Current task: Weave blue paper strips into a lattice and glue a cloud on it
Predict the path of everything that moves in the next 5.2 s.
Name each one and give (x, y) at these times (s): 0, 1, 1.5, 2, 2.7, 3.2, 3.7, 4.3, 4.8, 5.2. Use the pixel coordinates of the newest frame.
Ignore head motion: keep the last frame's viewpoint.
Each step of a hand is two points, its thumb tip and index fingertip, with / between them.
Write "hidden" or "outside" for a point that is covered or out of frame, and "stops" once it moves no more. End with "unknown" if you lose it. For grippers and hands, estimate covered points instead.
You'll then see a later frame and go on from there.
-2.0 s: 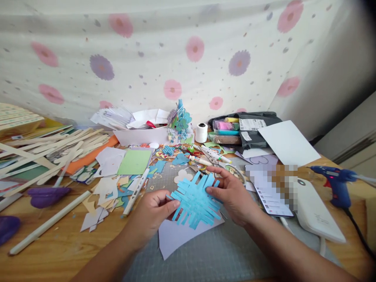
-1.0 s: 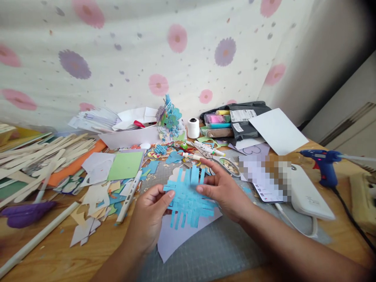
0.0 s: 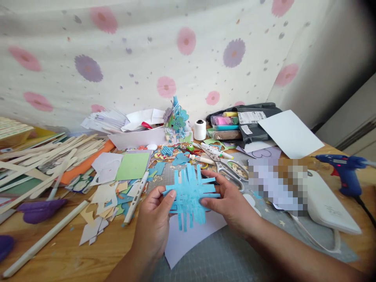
blue woven paper lattice: (190, 196) (184, 183) (188, 177) (190, 181) (191, 183) (176, 180) (175, 186) (176, 186) (179, 186) (181, 189)
left hand: (178, 190)/(175, 194) (183, 198)/(182, 195) (181, 196)/(181, 202) (184, 197)/(185, 196) (188, 199)/(188, 211) (180, 192)/(183, 193) (195, 202)/(195, 198) (197, 204)/(196, 201) (199, 204)/(197, 199) (200, 203)/(199, 193)
right hand: (199, 200)/(201, 173) (191, 205)/(191, 204) (200, 199)/(194, 194) (186, 204)/(188, 210) (182, 207)/(185, 213) (197, 196)/(196, 198) (195, 193)/(199, 201) (197, 193)/(202, 203) (195, 197)/(200, 204) (192, 202)/(197, 205)

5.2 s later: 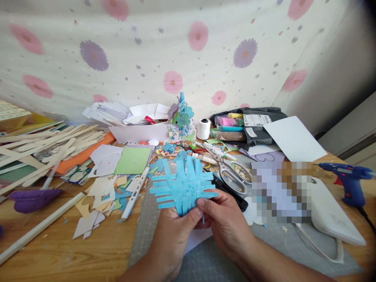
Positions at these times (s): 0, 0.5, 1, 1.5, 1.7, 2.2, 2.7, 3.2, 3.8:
blue woven paper lattice: (185, 186) (189, 183) (196, 180) (196, 181) (196, 181) (194, 183) (193, 187) (188, 195) (196, 184)
left hand: (204, 203)/(203, 193) (203, 206)/(203, 196) (188, 196)/(188, 204) (188, 196)/(188, 202) (192, 200)/(191, 194) (195, 200)/(196, 196) (170, 183)/(169, 178) (171, 185)/(169, 190) (190, 202)/(185, 185)
right hand: (197, 201)/(201, 205) (202, 195)/(203, 196) (195, 200)/(194, 203) (193, 201)/(193, 205) (194, 201)/(193, 205) (196, 199)/(199, 207) (196, 201)/(197, 209) (190, 208)/(196, 216) (198, 196)/(199, 206)

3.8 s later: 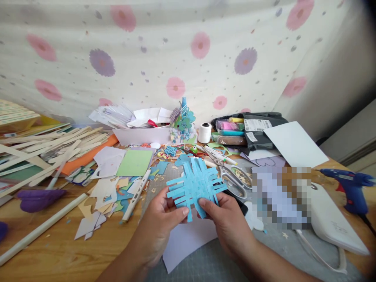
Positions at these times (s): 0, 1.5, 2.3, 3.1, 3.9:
blue woven paper lattice: (197, 187) (194, 191) (195, 192) (191, 196) (183, 202)
left hand: (191, 204)/(186, 188) (179, 208)/(178, 183) (180, 207)/(181, 184) (172, 186)/(169, 187) (174, 187)/(165, 200)
right hand: (198, 199)/(199, 209) (196, 203)/(197, 209) (195, 206)/(197, 215) (193, 206)/(196, 217) (204, 193)/(203, 198)

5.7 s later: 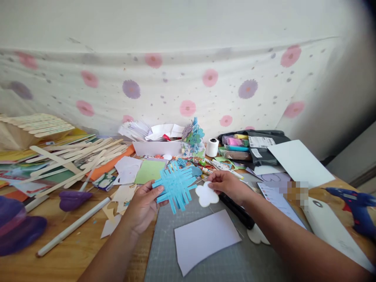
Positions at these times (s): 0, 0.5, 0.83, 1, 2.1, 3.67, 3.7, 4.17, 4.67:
blue woven paper lattice: (176, 185) (172, 208) hidden hidden (208, 249) (208, 242) stops
white paper cloud cutout: (207, 194) (218, 223) (216, 227) (217, 225) (210, 239) hidden hidden (205, 227) (189, 199)
blue hot glue gun: (357, 204) (357, 204) (357, 204) (357, 204) (357, 204) (357, 204) (357, 204) (357, 204) (351, 184)
left hand: (167, 187)/(164, 183) (162, 217)/(157, 216) unknown
right hand: (207, 186)/(209, 185) (227, 222)/(224, 228) (225, 238)/(224, 245) (228, 230)/(225, 237) (229, 249)/(222, 251) (345, 198)/(338, 194) (345, 198)/(338, 194) (353, 209)/(359, 215) (360, 200)/(346, 203)

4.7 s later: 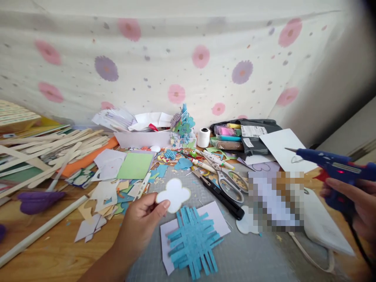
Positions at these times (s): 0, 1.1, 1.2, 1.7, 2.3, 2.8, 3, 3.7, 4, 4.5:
white paper cloud cutout: (173, 195) (169, 209) (169, 209) (169, 196) (177, 198) (178, 212) (180, 207) (165, 215) (164, 220) (187, 229)
blue hot glue gun: (340, 172) (229, 202) (230, 202) (229, 199) (216, 207) (234, 188) (235, 192) (228, 199) (225, 198) (213, 198)
left hand: (167, 200)/(166, 212) (154, 209)/(167, 205) (155, 209)/(168, 205) (161, 199)/(162, 202) (173, 202)/(169, 212) (166, 212)/(177, 200) (171, 226)/(174, 194) (169, 200)/(172, 200) (172, 205)/(173, 197) (193, 220)/(186, 205)
right hand: (348, 188)/(332, 191) (223, 217)/(217, 216) (222, 218)/(217, 218) (219, 211)/(218, 216) (206, 217)/(212, 220) (223, 196)/(223, 201) (222, 201)/(224, 206) (215, 209)/(218, 214) (213, 208)/(216, 211) (197, 220)/(202, 208)

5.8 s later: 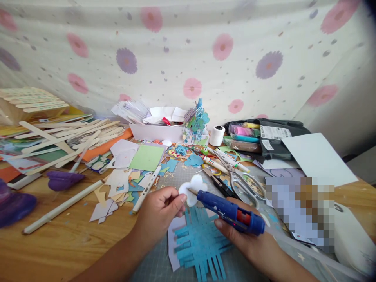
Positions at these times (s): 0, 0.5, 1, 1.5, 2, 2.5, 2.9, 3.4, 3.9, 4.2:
white paper cloud cutout: (193, 190) (193, 191) (191, 192) (189, 188) (188, 187) (186, 186) (182, 183) (194, 192) (190, 191) (187, 187)
blue hot glue gun: (231, 213) (230, 213) (236, 206) (228, 216) (234, 211) (237, 210) (229, 219) (229, 219) (229, 219) (226, 222)
left hand: (187, 195)/(184, 209) (186, 198)/(182, 213) (184, 196)/(181, 212) (179, 192)/(180, 207) (177, 189)/(177, 204) (174, 188)/(175, 203) (172, 185)/(173, 200) (181, 195)/(183, 210) (178, 192)/(179, 207) (175, 188)/(176, 202)
right hand: (215, 220)/(227, 227) (215, 218)/(229, 228) (220, 209)/(231, 220) (216, 219)/(219, 224) (219, 214)/(229, 224) (224, 210)/(239, 223) (220, 224)/(220, 226) (221, 223)/(218, 224) (225, 222)/(232, 230) (225, 231)/(216, 224)

